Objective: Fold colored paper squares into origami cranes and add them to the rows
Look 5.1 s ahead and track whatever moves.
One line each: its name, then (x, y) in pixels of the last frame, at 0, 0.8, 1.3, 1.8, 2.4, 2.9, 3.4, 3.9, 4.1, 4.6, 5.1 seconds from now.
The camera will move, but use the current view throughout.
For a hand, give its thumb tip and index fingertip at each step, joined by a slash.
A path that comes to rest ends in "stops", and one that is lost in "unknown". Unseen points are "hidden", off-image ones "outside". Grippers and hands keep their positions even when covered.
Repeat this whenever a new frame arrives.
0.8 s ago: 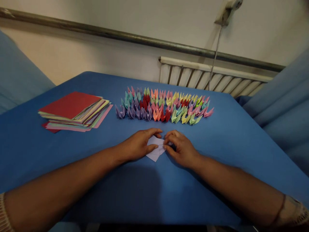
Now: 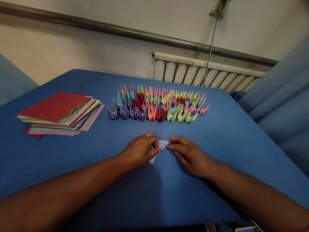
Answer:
left hand: (161, 150)/(158, 150) (159, 148)/(157, 150) (158, 148)/(156, 149) (158, 148)/(156, 149) (159, 145)/(160, 144) (157, 146)/(157, 147) (157, 149)/(157, 148) (156, 150)/(158, 148) (156, 150)/(158, 148) (157, 150)/(160, 147) (153, 157)/(161, 146)
right hand: (177, 153)/(166, 148) (174, 155)/(163, 147) (174, 155)/(166, 145) (174, 155)/(166, 145) (175, 155)/(164, 144) (173, 154)/(166, 144) (167, 160)/(163, 141) (167, 160)/(166, 139) (167, 160)/(167, 140) (167, 160)/(165, 140) (167, 158)/(169, 136)

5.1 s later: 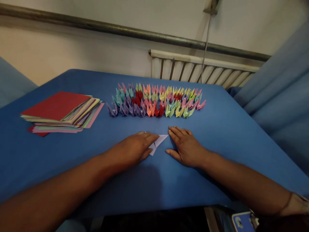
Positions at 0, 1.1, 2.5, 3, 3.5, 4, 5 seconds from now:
lavender folded origami paper: (157, 142) (156, 134) (158, 132) (160, 133) (165, 137) (165, 136) (162, 135)
left hand: (152, 151)/(160, 140) (154, 138)/(156, 140) (158, 133)/(156, 139) (156, 140)/(153, 140) (161, 150)/(162, 145) (159, 141)/(158, 143) (156, 139)/(159, 140)
right hand: (166, 151)/(168, 131) (161, 141)/(160, 125) (161, 135)/(162, 130) (163, 135)/(164, 130) (174, 140)/(171, 133) (172, 140)/(173, 142) (169, 136)/(163, 132)

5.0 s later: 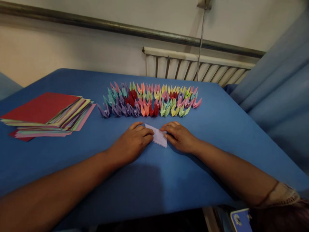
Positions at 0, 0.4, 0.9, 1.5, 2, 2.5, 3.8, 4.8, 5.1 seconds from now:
left hand: (150, 140)/(154, 141) (152, 142)/(154, 140) (156, 154)/(157, 147) (152, 149)/(151, 150) (150, 148)/(152, 147) (155, 148)/(157, 144) (158, 146)/(159, 143) (154, 151)/(161, 145) (152, 151)/(160, 143)
right hand: (165, 136)/(159, 132) (171, 138)/(161, 135) (164, 142)/(161, 142) (163, 145)/(164, 146) (165, 145)/(167, 146) (164, 144)/(166, 144) (161, 147)/(160, 144) (166, 154)/(164, 150) (167, 154)/(164, 151)

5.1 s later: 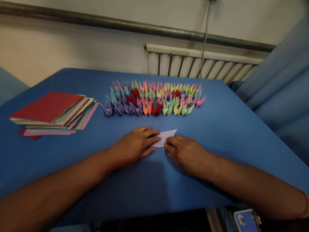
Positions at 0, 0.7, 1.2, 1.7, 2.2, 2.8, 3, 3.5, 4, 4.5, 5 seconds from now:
lavender folded origami paper: (164, 138) (163, 138) (164, 139) (161, 139) (147, 127) stops
left hand: (155, 150)/(162, 141) (158, 151)/(162, 136) (159, 152)/(165, 147) (159, 140)/(161, 131) (155, 130)/(154, 127) (155, 134)/(154, 126) (153, 132)/(152, 124) (157, 137)/(156, 129) (150, 126)/(153, 125) (152, 130)/(150, 123) (149, 126)/(149, 123)
right hand: (169, 152)/(167, 150) (170, 153)/(165, 147) (169, 142)/(168, 140) (166, 137)/(165, 136) (152, 130)/(158, 132) (155, 128)/(159, 131) (154, 133)/(157, 129) (154, 129)/(157, 132) (157, 125)/(158, 135) (151, 135)/(155, 132) (153, 131)/(157, 128)

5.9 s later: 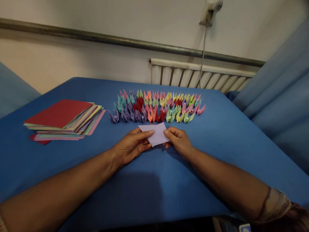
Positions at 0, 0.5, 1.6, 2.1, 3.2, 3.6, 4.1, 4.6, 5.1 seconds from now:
lavender folded origami paper: (155, 134) (154, 133) (152, 130) (152, 128) (155, 136) (158, 145) (159, 139) (157, 141) (157, 142)
left hand: (155, 134)/(155, 129) (155, 133)/(155, 131) (151, 130)/(152, 128) (149, 130)/(151, 126) (157, 134)/(158, 133) (161, 140)/(162, 141) (163, 145)/(159, 136) (158, 136)/(158, 137) (157, 135)/(157, 139)
right hand: (163, 130)/(165, 139) (164, 129)/(163, 138) (162, 134)/(160, 135) (163, 132)/(160, 134) (160, 138)/(161, 131) (159, 139)/(160, 137) (161, 135)/(164, 135) (164, 131)/(164, 137) (158, 138)/(164, 141)

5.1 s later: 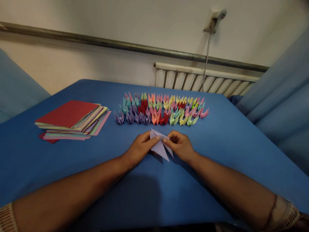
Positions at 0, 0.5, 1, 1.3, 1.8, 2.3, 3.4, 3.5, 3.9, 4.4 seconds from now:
left hand: (162, 137)/(161, 141) (162, 138)/(160, 137) (156, 129)/(160, 132) (159, 131)/(162, 135) (164, 139)/(160, 141) (165, 146)/(163, 139) (157, 140)/(160, 138) (157, 140)/(160, 137) (162, 147)/(164, 148) (166, 149)/(163, 144)
right hand: (162, 140)/(168, 143) (163, 140)/(166, 145) (162, 140)/(167, 143) (165, 136)/(168, 139) (162, 141)/(164, 142) (163, 138)/(168, 140) (168, 141)/(168, 142) (169, 140)/(168, 142) (170, 140)/(169, 140) (180, 149)/(171, 146)

